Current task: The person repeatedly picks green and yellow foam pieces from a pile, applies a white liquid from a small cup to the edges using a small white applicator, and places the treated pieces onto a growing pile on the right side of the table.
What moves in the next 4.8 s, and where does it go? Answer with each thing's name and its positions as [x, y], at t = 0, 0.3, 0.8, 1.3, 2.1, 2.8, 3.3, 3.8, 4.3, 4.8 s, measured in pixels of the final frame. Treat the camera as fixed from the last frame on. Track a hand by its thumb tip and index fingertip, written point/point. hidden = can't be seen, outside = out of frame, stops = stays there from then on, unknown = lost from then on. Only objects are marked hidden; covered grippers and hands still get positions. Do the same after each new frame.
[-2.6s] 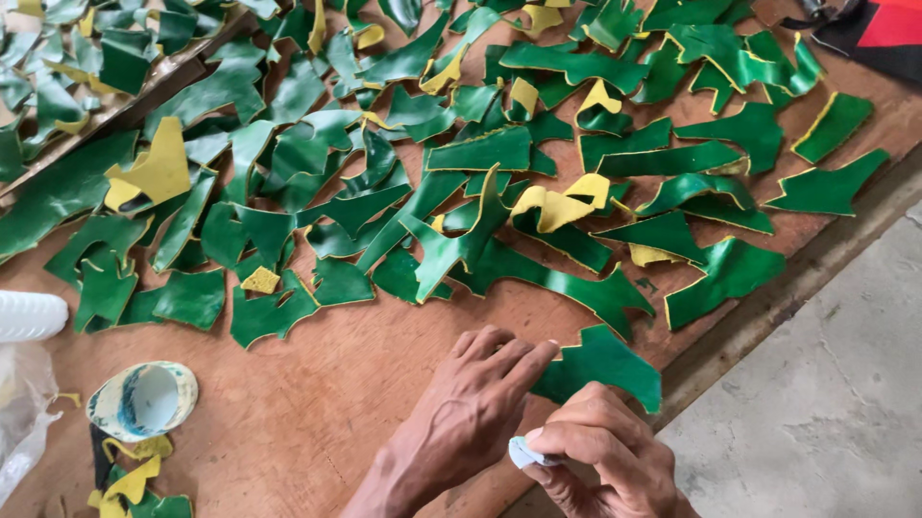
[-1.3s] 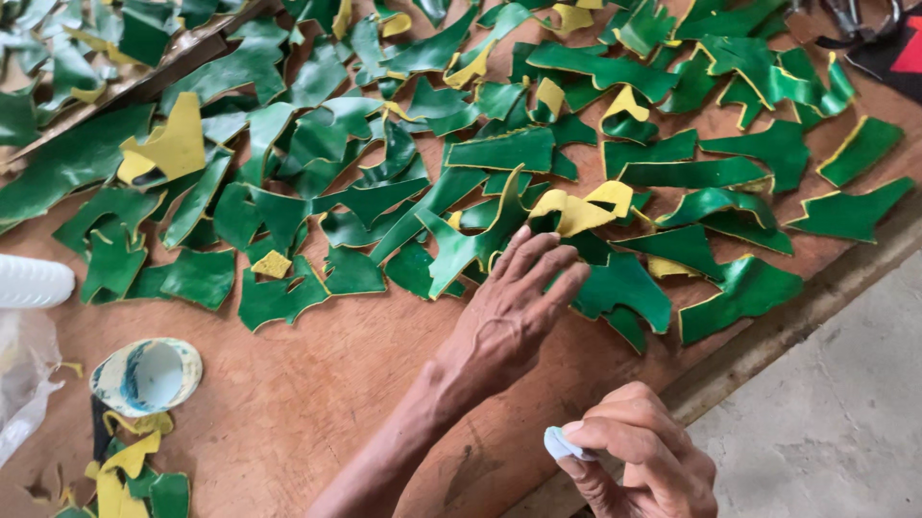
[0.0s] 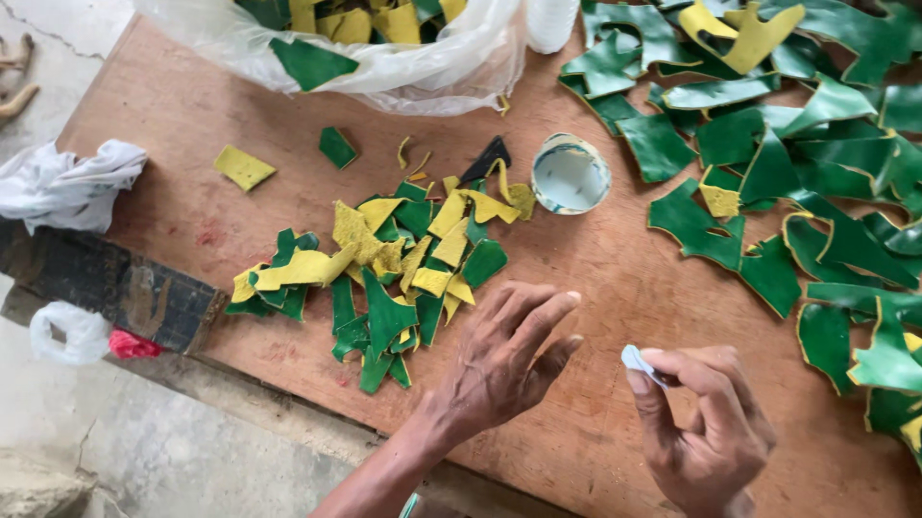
small white applicator: [638, 361] [579, 338] [577, 337] [655, 336] [696, 289] [579, 175] [582, 173] [571, 179] [608, 318] [605, 300]
curved notched green foam piece: [353, 230] [353, 230] [351, 219] [515, 272] [609, 341] [600, 360] [602, 340] [590, 315] [594, 308] [599, 312]
left hand: [573, 341]/[569, 302] [479, 281]/[460, 274] [373, 242]/[366, 232] [496, 290]/[505, 265] [727, 449]/[754, 365] [564, 347]/[572, 338] [557, 342]/[560, 329] [541, 326]/[554, 310] [537, 326]/[549, 311] [552, 356]/[577, 326]
right hand: [634, 361]/[656, 358] [574, 337]/[590, 333] [574, 343]/[586, 335] [644, 339]/[665, 333] [698, 294]/[712, 276] [586, 183]/[576, 163] [587, 175]/[583, 168] [571, 176]/[571, 166] [614, 311]/[611, 293] [614, 299]/[612, 279]

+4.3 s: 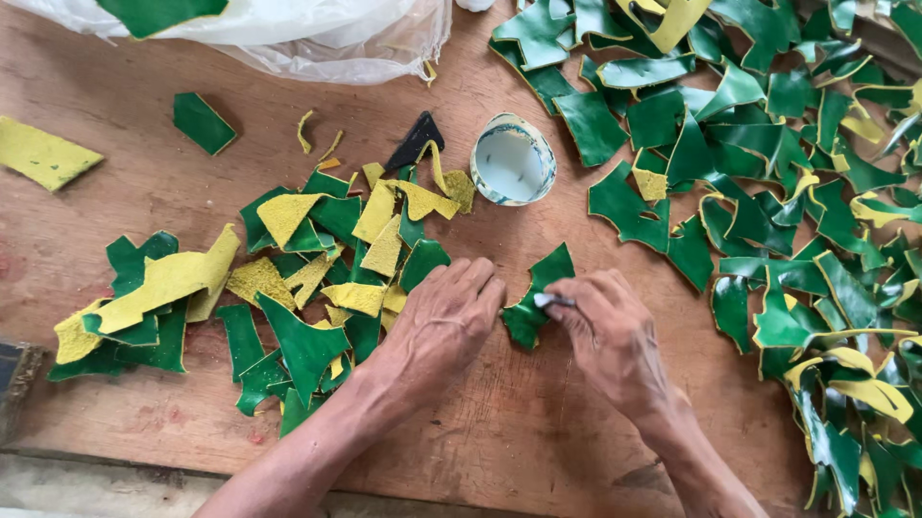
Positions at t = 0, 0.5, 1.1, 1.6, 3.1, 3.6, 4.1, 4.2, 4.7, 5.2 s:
small white applicator: [549, 301] [543, 282] [548, 306] [560, 301] [509, 304] [546, 309] [591, 239] [612, 255] [538, 255] [504, 320]
left hand: [473, 319]/[486, 302] [497, 351]/[520, 315] [533, 365]/[539, 318] [516, 374]/[531, 329] [505, 369]/[501, 360] stops
right hand: [551, 292]/[550, 275] [549, 279]/[550, 259] [562, 304]/[558, 287] [566, 295]/[567, 275] [526, 315]/[517, 299] [544, 318]/[537, 295] [587, 239]/[595, 227] [605, 253]/[612, 243] [536, 256]/[544, 246] [524, 331]/[518, 313]

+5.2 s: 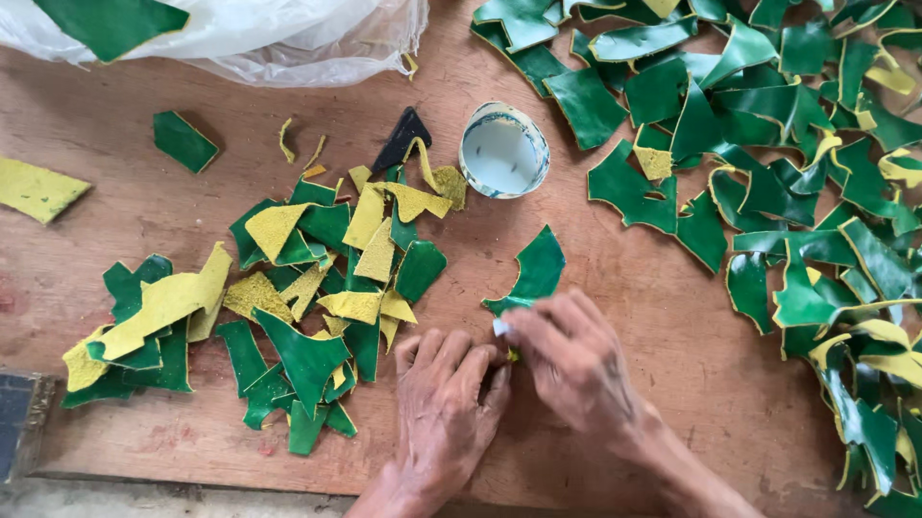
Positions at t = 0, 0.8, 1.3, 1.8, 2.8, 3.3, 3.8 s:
small white applicator: [501, 327] [598, 239] [609, 317] [643, 343] [685, 359] [684, 355] [673, 355]
curved notched green foam piece: [532, 281] [526, 307] [525, 317] [539, 301] [681, 249] [686, 179] [657, 196]
left hand: [505, 375]/[496, 361] [499, 382]/[492, 372] [524, 369]/[487, 338] [520, 347]/[522, 259] [654, 269]/[715, 215] [666, 200]/[720, 144] [650, 244]/[699, 206]
right hand: [522, 336]/[514, 319] [590, 239]/[598, 229] [604, 322]/[613, 309] [636, 349]/[650, 335] [674, 363]/[697, 352] [673, 359]/[695, 348] [670, 358]/[689, 344]

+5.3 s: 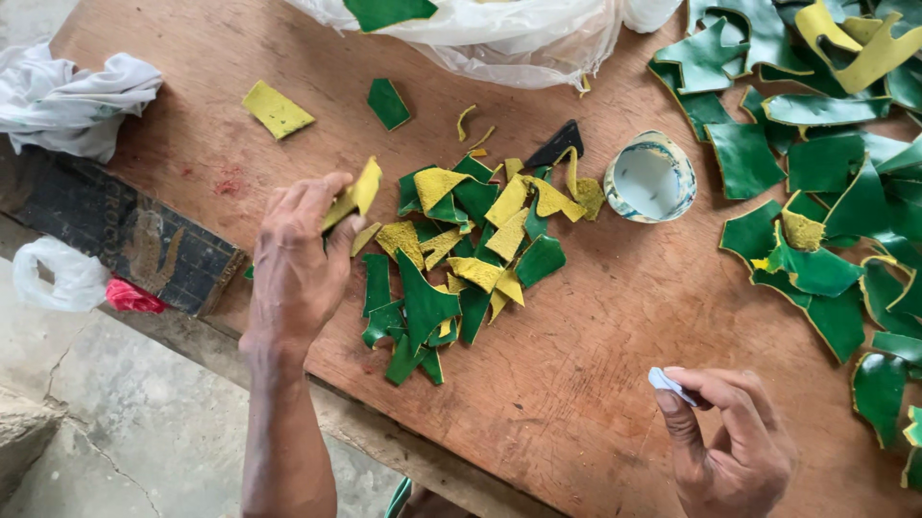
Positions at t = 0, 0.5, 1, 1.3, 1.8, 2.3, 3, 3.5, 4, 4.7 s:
small white applicator: [667, 383] [659, 383] [665, 384] [685, 389] [783, 391] [778, 384] [650, 384] [683, 347] [646, 366] [595, 456]
triangular green foam piece: [425, 304] [425, 304] [423, 297] [403, 252] [638, 335] [655, 357] [655, 370] [647, 364] [647, 370] [659, 364]
long yellow-backed green foam strip: [353, 197] [380, 165] [424, 195] stops
left hand: [357, 223]/[348, 177] [386, 205]/[382, 169] [432, 300]/[433, 271] [415, 253]/[412, 228] [637, 375]/[645, 291] [663, 449]/[719, 404] [622, 423]/[624, 409] [619, 419]/[612, 405] [616, 432]/[638, 409] [594, 379]/[614, 340]
right hand: [657, 388]/[677, 375] [648, 386]/[669, 373] [658, 388]/[676, 377] [680, 392]/[698, 381] [770, 392]/[796, 394] [770, 393]/[794, 382] [659, 391]/[665, 374] [671, 367]/[679, 354] [657, 371]/[652, 352] [622, 462]/[624, 440]

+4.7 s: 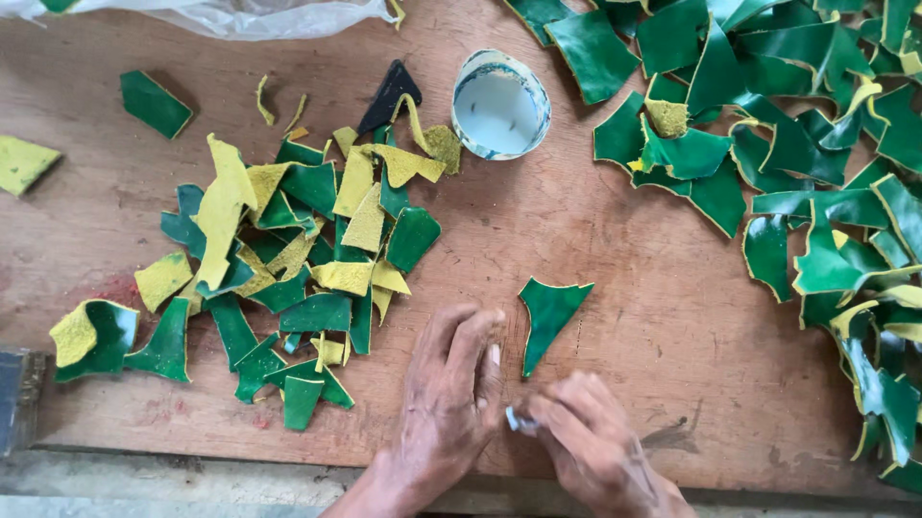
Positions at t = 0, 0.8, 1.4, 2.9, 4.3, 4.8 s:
small white applicator: [517, 419] [616, 256] [541, 410] [652, 353] [630, 350] [637, 350]
triangular green foam piece: [547, 315] [552, 318] [556, 310] outside outside outside
left hand: [492, 351]/[497, 308] [512, 319]/[529, 223] [523, 318]/[526, 223] outside outside outside
right hand: [544, 412]/[539, 393] [608, 265]/[614, 254] [551, 419]/[551, 405] [638, 350]/[666, 335] [620, 348]/[641, 335] [628, 348]/[652, 333]

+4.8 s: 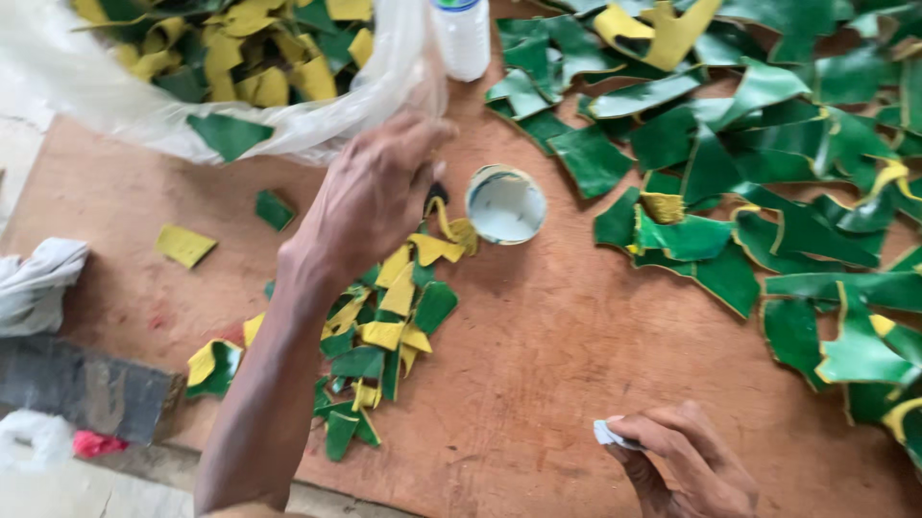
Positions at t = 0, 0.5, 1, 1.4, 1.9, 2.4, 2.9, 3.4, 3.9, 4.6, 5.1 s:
small white applicator: [611, 435] [568, 437] [533, 435] [530, 436] [530, 433] [585, 412] [637, 446] [591, 417] outside [652, 447] [552, 300]
long yellow-backed green foam strip: [300, 287] [300, 287] [300, 287] [288, 269] [247, 275] [505, 396] [521, 429] [508, 419] [551, 403] [471, 424] [509, 410]
lobed green foam piece: [279, 296] [279, 296] [279, 296] [262, 288] [235, 276] [519, 397] [540, 359] [519, 347] [505, 332] stops
left hand: [430, 165]/[443, 136] [281, 330]/[292, 311] [315, 332]/[298, 298] [269, 309]/[251, 262] [214, 281]/[187, 240] [496, 358]/[504, 335] [515, 389]/[527, 378] [519, 383]/[489, 320] [566, 419]/[543, 334] [622, 439]/[636, 366] outside/[594, 482]
right hand: [607, 432]/[621, 418] [573, 438]/[572, 423] [539, 437]/[536, 419] [533, 433]/[534, 417] [531, 435]/[538, 416] [582, 421]/[592, 402] [631, 456]/[634, 436] [590, 427]/[584, 406] outside/[539, 512] [654, 465]/[640, 441] [570, 296]/[555, 289]

